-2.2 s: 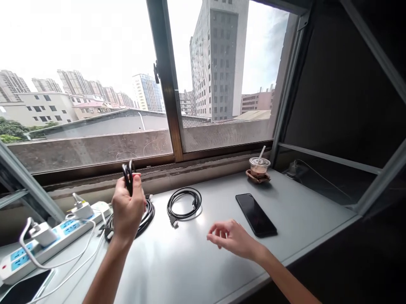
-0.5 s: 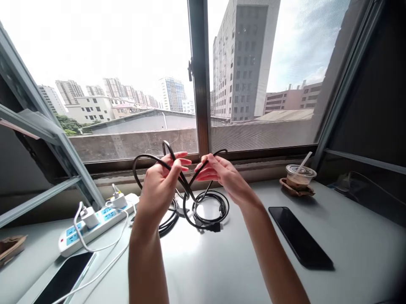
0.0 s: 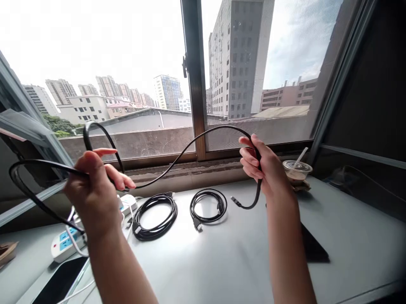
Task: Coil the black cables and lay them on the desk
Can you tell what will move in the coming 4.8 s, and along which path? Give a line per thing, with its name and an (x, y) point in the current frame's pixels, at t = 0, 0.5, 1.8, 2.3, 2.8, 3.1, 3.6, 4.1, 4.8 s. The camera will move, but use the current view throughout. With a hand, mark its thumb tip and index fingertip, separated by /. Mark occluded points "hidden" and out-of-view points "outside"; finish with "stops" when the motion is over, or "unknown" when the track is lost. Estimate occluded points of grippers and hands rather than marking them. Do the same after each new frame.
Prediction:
black HDMI cable: (136, 173) (160, 187) (221, 189) (223, 185) (217, 180) (204, 164) (214, 164) (203, 152) (202, 164)
right hand: (247, 131)/(239, 143) (213, 149)/(201, 154) (217, 167)/(213, 156) (221, 163)/(217, 148) (215, 164)/(211, 151) (207, 161)/(206, 165) (212, 158)/(202, 156) (210, 159)/(201, 165) (208, 155)/(220, 129)

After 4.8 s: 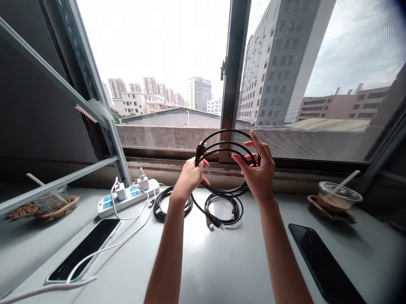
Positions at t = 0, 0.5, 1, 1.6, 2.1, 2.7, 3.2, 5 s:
black HDMI cable: (227, 162) (231, 166) (223, 164) (240, 170) (241, 169) (228, 162) (235, 176) (235, 179)
left hand: (206, 161)/(208, 167) (213, 155)/(214, 164) (197, 151)/(198, 161) (221, 156)/(202, 172) (208, 144)/(213, 163) (203, 151)/(220, 154) (212, 163)/(226, 166) (224, 150)/(222, 163)
right hand: (235, 154)/(252, 131) (259, 145)/(259, 138) (225, 167)/(241, 132) (258, 150)/(261, 139) (255, 151)/(255, 142) (251, 145)/(252, 140) (249, 157)/(245, 153) (238, 164)/(236, 154)

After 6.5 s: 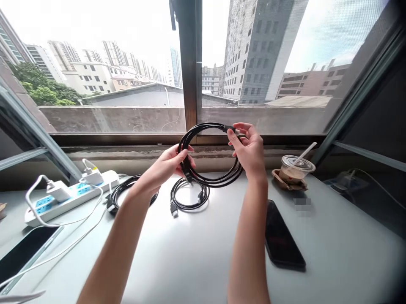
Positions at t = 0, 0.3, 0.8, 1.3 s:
black HDMI cable: (211, 155) (206, 159) (191, 187) (190, 195)
left hand: (194, 149)/(194, 153) (190, 150)/(188, 151) (173, 182)/(177, 169) (175, 189)/(179, 178)
right hand: (227, 133)/(229, 125) (219, 139)/(220, 127) (203, 177)/(199, 168) (205, 185)/(198, 176)

